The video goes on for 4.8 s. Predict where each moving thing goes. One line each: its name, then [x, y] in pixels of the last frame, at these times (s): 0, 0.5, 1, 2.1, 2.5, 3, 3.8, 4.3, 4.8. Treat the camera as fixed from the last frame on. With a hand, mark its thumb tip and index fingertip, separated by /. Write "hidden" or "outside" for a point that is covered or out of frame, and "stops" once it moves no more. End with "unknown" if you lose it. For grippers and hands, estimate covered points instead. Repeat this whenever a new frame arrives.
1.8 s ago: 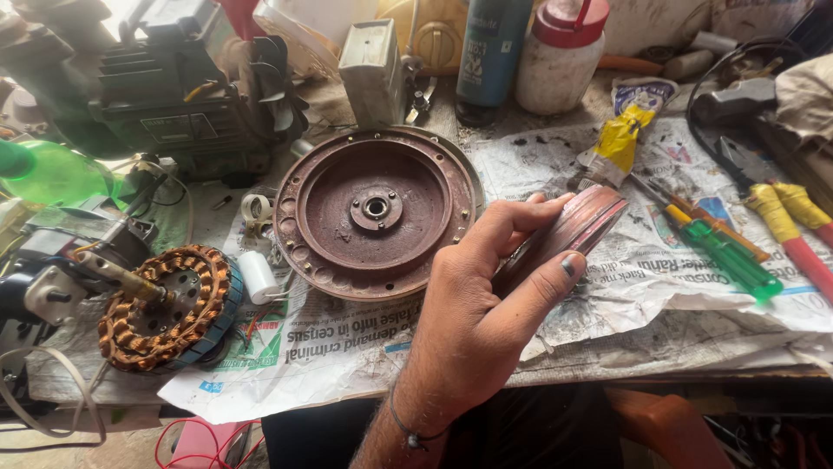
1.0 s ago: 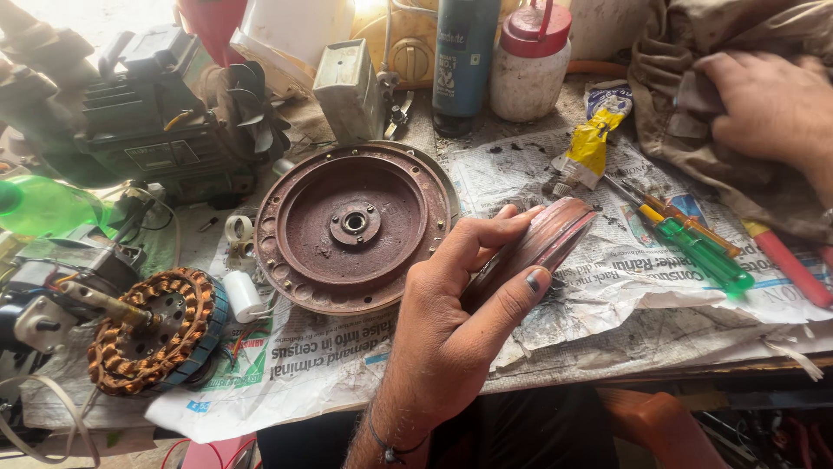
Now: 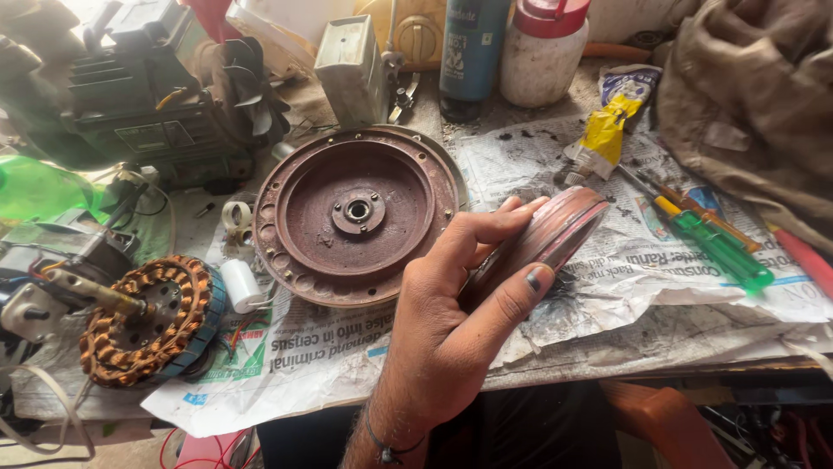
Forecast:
reddish metal rotor ring: [540, 248] [548, 251] [506, 263] [495, 260] [495, 262] [500, 263] [520, 275] [525, 276] [522, 270]
dark sandpaper piece: [675, 233] [647, 321] [595, 302] [614, 322] [616, 325] [548, 295] hidden hidden hidden
left hand: [543, 278]/[530, 225] [520, 279]/[509, 220] [488, 317]/[493, 228] [477, 307]/[477, 213] [479, 307]/[478, 216] [489, 317]/[488, 226] [509, 333]/[509, 240] [505, 317]/[510, 229] [494, 310]/[494, 228]
right hand: [672, 137]/[680, 102] [642, 347]/[653, 301] [608, 344]/[587, 300] [644, 275]/[573, 280] [636, 292]/[575, 292] [519, 333]/[523, 295] [523, 340]/[516, 324] [502, 341]/[512, 341] [501, 339]/[513, 341]

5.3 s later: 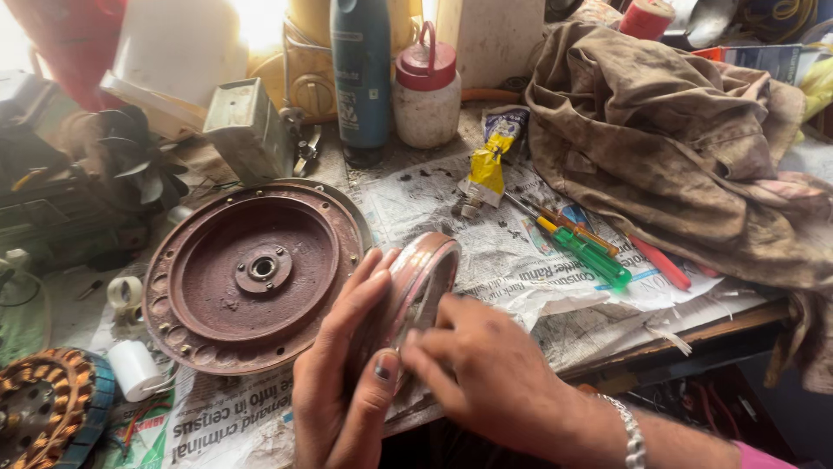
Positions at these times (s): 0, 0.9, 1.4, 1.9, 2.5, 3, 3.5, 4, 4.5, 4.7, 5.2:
reddish metal rotor ring: [411, 307] [418, 296] [419, 294] [425, 290] [423, 299] [434, 298] [428, 288] [437, 276] [440, 285] [432, 287] [425, 280]
left hand: [383, 355]/[378, 277] [403, 350]/[397, 282] [407, 343]/[405, 286] [411, 345]/[408, 281] [439, 292]/[438, 244] [444, 320]/[449, 260] [438, 292]/[441, 259] [434, 288]/[436, 257] [447, 288]/[450, 253] [451, 285]/[456, 250] [446, 273]/[449, 237]
right hand: [407, 374]/[425, 375] [415, 374]/[427, 367] [419, 375]/[428, 364] [422, 362]/[424, 351] [438, 370]/[438, 354] [438, 369]/[428, 337] [432, 362]/[422, 330] [429, 361]/[436, 351] [449, 362]/[451, 349] [449, 354]/[452, 341] [446, 347]/[448, 334]

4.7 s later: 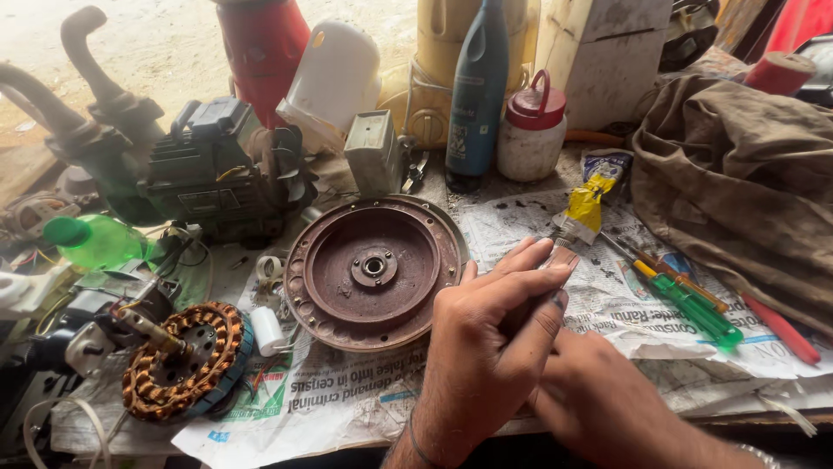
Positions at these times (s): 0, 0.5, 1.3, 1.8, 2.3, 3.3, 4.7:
reddish metal rotor ring: [540, 300] [533, 293] [510, 307] [513, 301] [513, 303] stops
dark sandpaper piece: hidden hidden [650, 363] [629, 365] [618, 355] [620, 342] [534, 414]
left hand: [559, 301]/[566, 271] [555, 289]/[560, 259] [491, 376]/[517, 319] [491, 370]/[515, 309] [491, 371]/[514, 312] [491, 365]/[510, 305] [484, 366]/[505, 313]
right hand: [531, 376]/[534, 363] [531, 366]/[534, 354] [667, 341]/[627, 336] [647, 316]/[595, 327] [634, 307]/[582, 320] [635, 352]/[618, 333] [508, 424]/[509, 402]

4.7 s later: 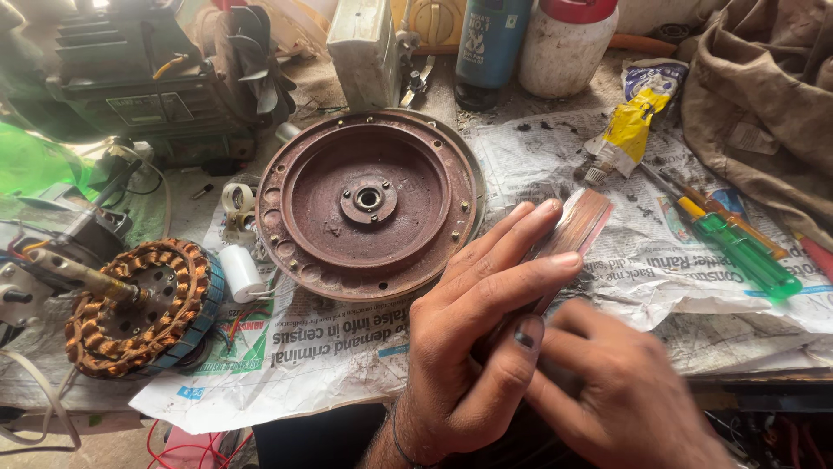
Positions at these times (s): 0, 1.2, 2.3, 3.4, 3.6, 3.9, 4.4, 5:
reddish metal rotor ring: [562, 258] [577, 274] [598, 295] [578, 290] stops
dark sandpaper piece: [553, 370] hidden hidden [530, 368] [521, 366] [525, 349] [529, 331] [519, 358]
left hand: [524, 336]/[560, 268] [534, 370]/[576, 287] [502, 401]/[595, 293] [490, 380]/[570, 276] [488, 376]/[568, 271] [485, 372]/[564, 269] [490, 369]/[565, 264] [491, 377]/[571, 268]
right hand: [523, 380]/[524, 356] [513, 371]/[502, 355] [514, 347]/[517, 343] [519, 387]/[510, 370] [514, 385]/[507, 364] [519, 388]/[511, 371] [513, 378]/[507, 349] [513, 378]/[510, 353]

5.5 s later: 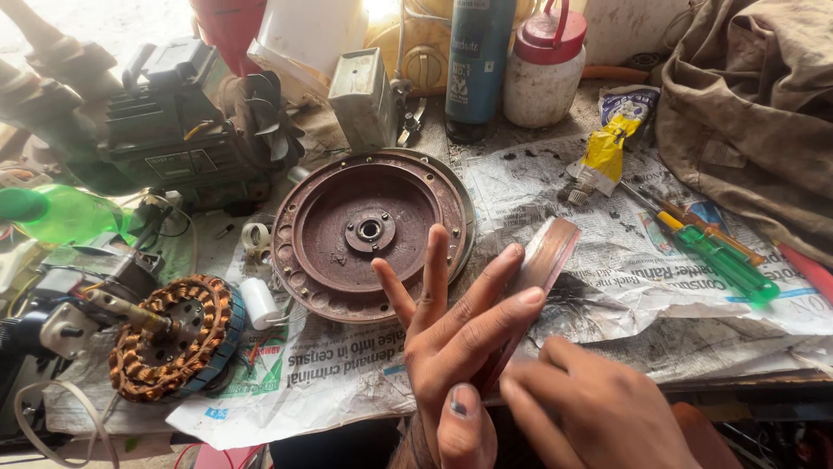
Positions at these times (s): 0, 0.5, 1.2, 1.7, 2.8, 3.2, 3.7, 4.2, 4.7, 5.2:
dark sandpaper piece: [525, 358] hidden hidden hidden [526, 378] hidden hidden hidden [532, 368] [529, 375]
left hand: [462, 375]/[537, 286] [462, 375]/[536, 286] [465, 361]/[535, 287] [459, 376]/[538, 286] [480, 366]/[541, 295] [476, 365]/[537, 291] [476, 377]/[540, 293] [473, 385]/[532, 292] [468, 388]/[537, 294] [481, 372]/[543, 298]
right hand: [519, 398]/[517, 383] [516, 392]/[520, 384] [521, 381]/[520, 366] [524, 383]/[525, 371] [525, 392]/[517, 375] [529, 392]/[526, 370] [532, 390]/[528, 368] [524, 391]/[519, 370] [518, 395]/[512, 376] [521, 402]/[513, 378]

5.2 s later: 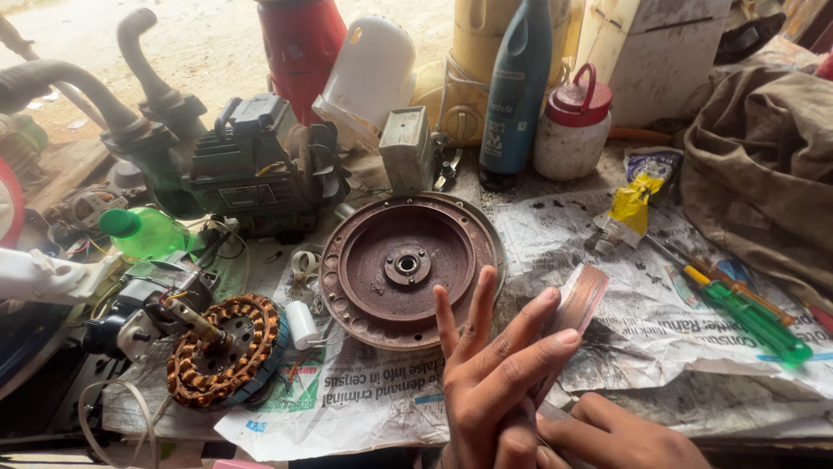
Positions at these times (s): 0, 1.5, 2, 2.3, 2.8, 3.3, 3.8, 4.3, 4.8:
reddish metal rotor ring: [565, 332] [543, 333] [554, 333] [576, 328] [583, 329] [580, 330] [578, 335] [572, 334] [572, 331]
dark sandpaper piece: [554, 419] [536, 395] hidden hidden hidden hidden hidden hidden [626, 372]
left hand: [515, 397]/[573, 335] [528, 374]/[522, 335] [536, 370]/[530, 340] [553, 370]/[552, 332] [528, 385]/[567, 329] [519, 386]/[566, 333] [505, 392]/[566, 339] [499, 393]/[563, 335] [551, 380]/[562, 325]
right hand: [546, 447]/[538, 421] [537, 422]/[541, 412] [534, 406]/[545, 405] [547, 402]/[547, 394] [547, 396]/[550, 393] [540, 399]/[545, 399] [544, 394]/[556, 400] [547, 396]/[553, 394] [660, 393]/[632, 374]

